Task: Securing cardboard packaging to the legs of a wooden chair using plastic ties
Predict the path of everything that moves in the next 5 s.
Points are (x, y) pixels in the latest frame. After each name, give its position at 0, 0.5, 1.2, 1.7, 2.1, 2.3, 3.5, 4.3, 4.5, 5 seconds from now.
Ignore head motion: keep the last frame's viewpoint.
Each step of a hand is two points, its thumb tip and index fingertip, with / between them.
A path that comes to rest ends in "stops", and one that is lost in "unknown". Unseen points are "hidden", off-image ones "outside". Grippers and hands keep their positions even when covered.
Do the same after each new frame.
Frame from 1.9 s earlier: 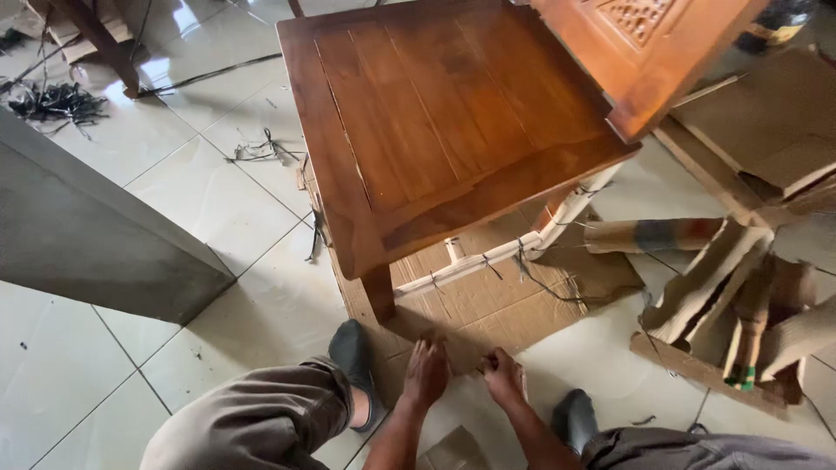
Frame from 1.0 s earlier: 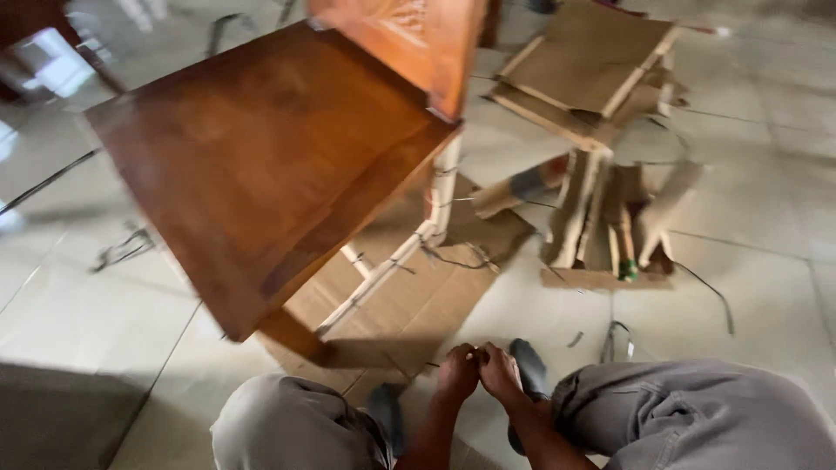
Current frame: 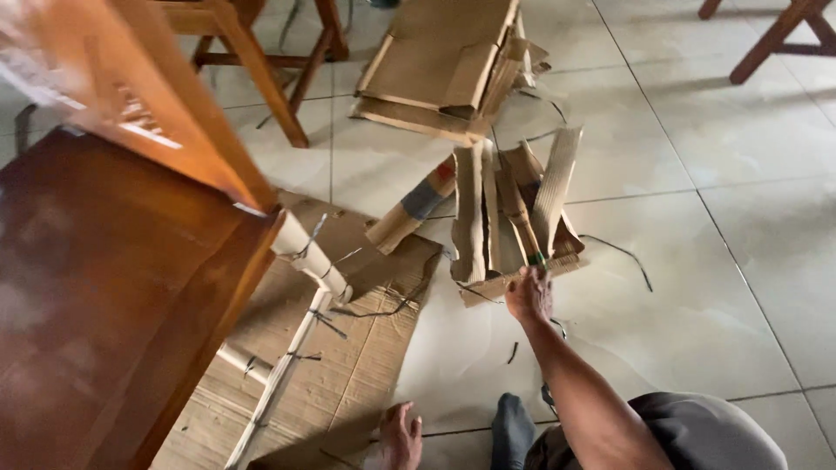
wooden chair with carved back: (104, 287) (104, 287) (104, 287) (104, 287) (104, 287) (104, 287) (104, 287) (99, 295) (88, 294) (69, 296)
pale corrugated cardboard strip: (555, 189) (558, 177) (464, 282) (397, 315) (260, 400) outside outside outside outside outside
left hand: (418, 419)/(413, 403) (445, 392)/(421, 369) (445, 353)/(412, 320) (358, 350)/(349, 344) (252, 425)/(243, 404) outside outside outside outside outside
right hand: (515, 284)/(526, 269) (541, 251)/(545, 238) (442, 342)/(438, 334) (355, 343)/(345, 340) (260, 407)/(264, 386) outside outside outside/(102, 429) outside/(104, 418) outside/(106, 366)

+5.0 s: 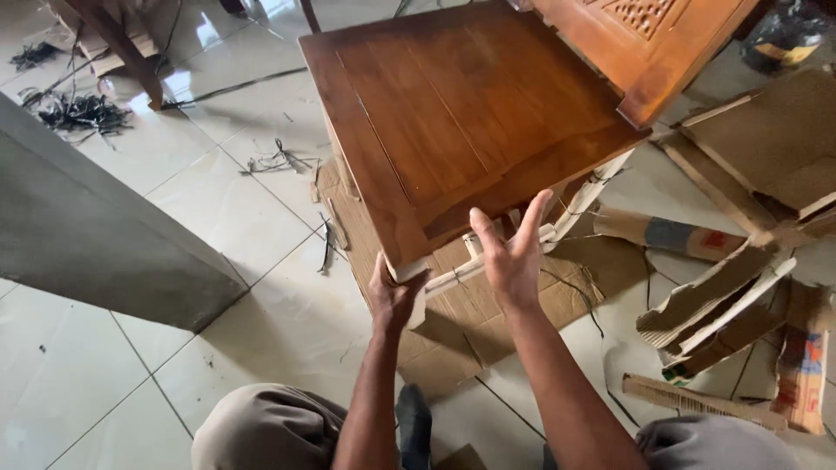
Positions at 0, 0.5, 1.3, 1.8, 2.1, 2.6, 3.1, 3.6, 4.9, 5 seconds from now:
wooden chair with carved back: (468, 120) (477, 137) stops
pale corrugated cardboard strip: (411, 290) (477, 308) (499, 312) (502, 311) (501, 312) (491, 327) (518, 335) stops
left hand: (435, 273)/(408, 250) (494, 314)/(470, 298) (512, 323)/(484, 288) (516, 326)/(481, 288) (525, 320)/(465, 282) (507, 355)/(447, 341) (548, 414)/(543, 407) outside outside outside
right hand: (471, 210)/(545, 184) (566, 220)/(617, 182) (542, 294)/(531, 292) (504, 340)/(501, 339) (506, 348)/(503, 342) (522, 369)/(524, 366) (559, 412)/(561, 399) outside outside outside

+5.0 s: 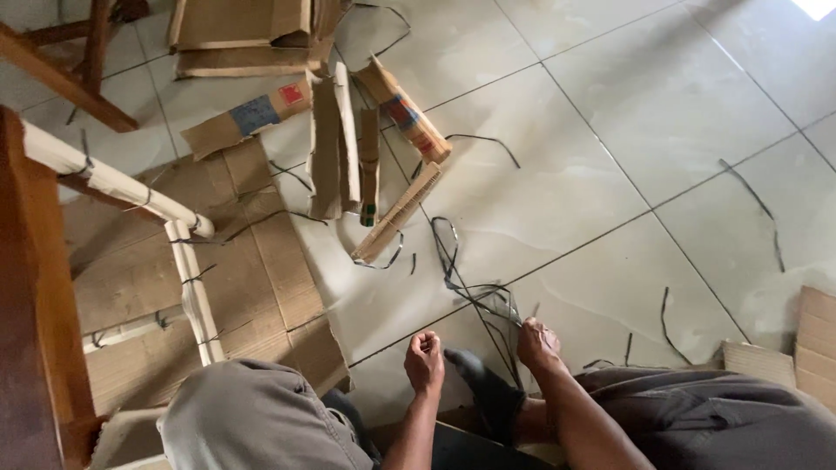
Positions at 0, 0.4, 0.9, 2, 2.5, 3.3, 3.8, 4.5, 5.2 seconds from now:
pale corrugated cardboard strip: (128, 436) (128, 436) (128, 436) (128, 436) (128, 436) (128, 436) (128, 436) (128, 436) outside
short black plastic tie: hidden hidden hidden (359, 355) (353, 355) (353, 357) (350, 364) (336, 369) (237, 386)
tangle of black plastic ties: (483, 300) (443, 273) (379, 298) (398, 306) (406, 307) stops
left hand: (435, 339)/(435, 339) (419, 338)/(419, 344) (370, 361)/(376, 361) (352, 393)/(339, 384) (341, 401)/(334, 391) (342, 402)/(337, 393) (346, 382)/(339, 365) (319, 364)/(330, 366) (200, 457)/outside
right hand: (529, 337)/(532, 337) (465, 288)/(465, 292) (382, 344)/(382, 331) (370, 327)/(370, 317) (373, 319)/(370, 310) (375, 341)/(381, 341) (357, 347)/(363, 341) (346, 381)/(344, 378) (265, 373)/(272, 380)

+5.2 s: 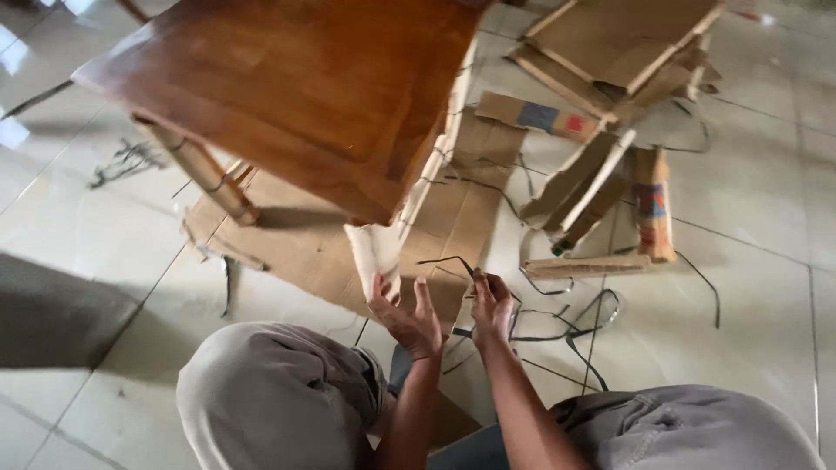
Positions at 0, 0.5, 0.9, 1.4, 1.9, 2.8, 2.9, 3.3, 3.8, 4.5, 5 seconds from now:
pale corrugated cardboard strip: (375, 261) (378, 249) (380, 246) (376, 246) (379, 249) (370, 260) (370, 258) (373, 258) (371, 255) (360, 249) (360, 249)
short black plastic tie: (457, 262) (440, 251) (425, 240) (391, 243) (376, 245) (352, 247) (352, 248) (350, 260) (349, 262) (366, 257) (369, 255)
left hand: (421, 278)/(376, 275) (405, 241)/(335, 227) (402, 237)/(355, 214) (395, 245)/(361, 220) (388, 252)/(354, 213) (346, 226)/(344, 223) (341, 228)/(338, 226) (342, 243)/(343, 246) (341, 250)/(344, 252) (358, 256)/(357, 257) (365, 263)/(364, 262)
right hand: (481, 270)/(476, 278) (451, 249)/(450, 255) (430, 235)/(428, 237) (379, 245)/(378, 243) (401, 251)/(373, 245) (375, 262)/(352, 249) (372, 260)/(355, 253) (358, 257)/(380, 223) (373, 257)/(408, 238) (376, 255)/(393, 251) (382, 261)/(381, 259)

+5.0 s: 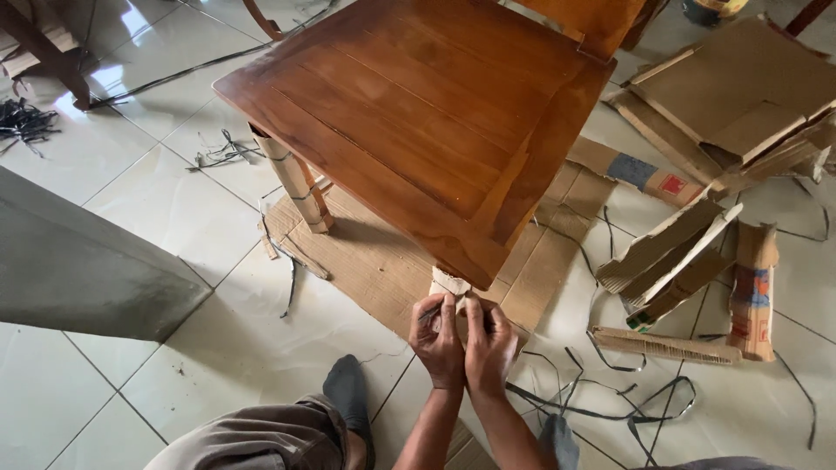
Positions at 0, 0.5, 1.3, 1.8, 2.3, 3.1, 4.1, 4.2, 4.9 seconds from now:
left hand: (449, 303)/(449, 301) (445, 300)/(447, 298) (441, 312)/(442, 304) (441, 318)/(439, 312) (441, 319)/(443, 313) (449, 307)/(448, 304) (450, 301)/(449, 306) (449, 300)/(449, 305) (449, 291)/(449, 294)
right hand: (468, 305)/(465, 301) (451, 320)/(443, 317) (458, 311)/(453, 306) (439, 298)/(442, 299) (454, 295)/(447, 310) (462, 310)/(457, 309) (462, 313)/(452, 304) (461, 314)/(453, 306) (456, 304)/(460, 308)

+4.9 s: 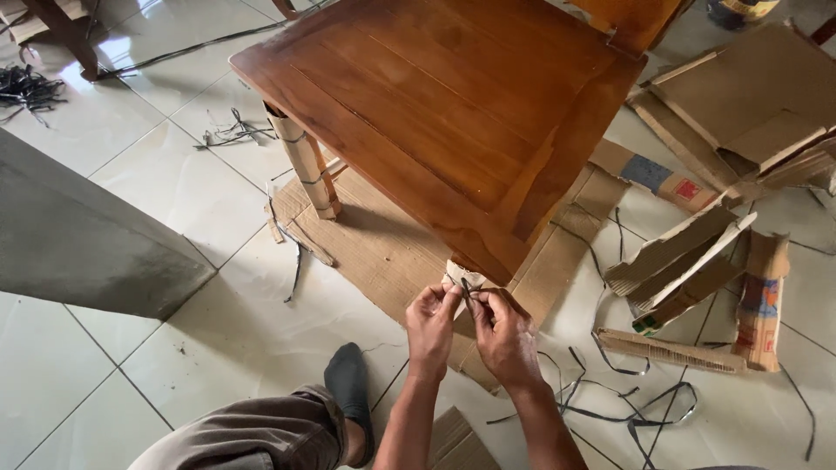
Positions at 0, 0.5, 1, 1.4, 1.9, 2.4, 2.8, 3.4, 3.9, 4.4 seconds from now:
left hand: (462, 286)/(462, 289) (451, 294)/(457, 295) (456, 310)/(458, 291) (451, 308)/(453, 302) (459, 309)/(460, 301) (452, 289)/(451, 290) (448, 287)/(451, 292) (463, 306)/(460, 312) (444, 289)/(447, 296) (464, 307)/(460, 308)
right hand: (469, 299)/(472, 303) (470, 302)/(472, 296) (469, 308)/(466, 299) (469, 308)/(468, 300) (472, 313)/(468, 301) (475, 307)/(476, 309) (482, 300)/(484, 302) (486, 302)/(501, 293) (479, 307)/(471, 307) (478, 309)/(473, 298)

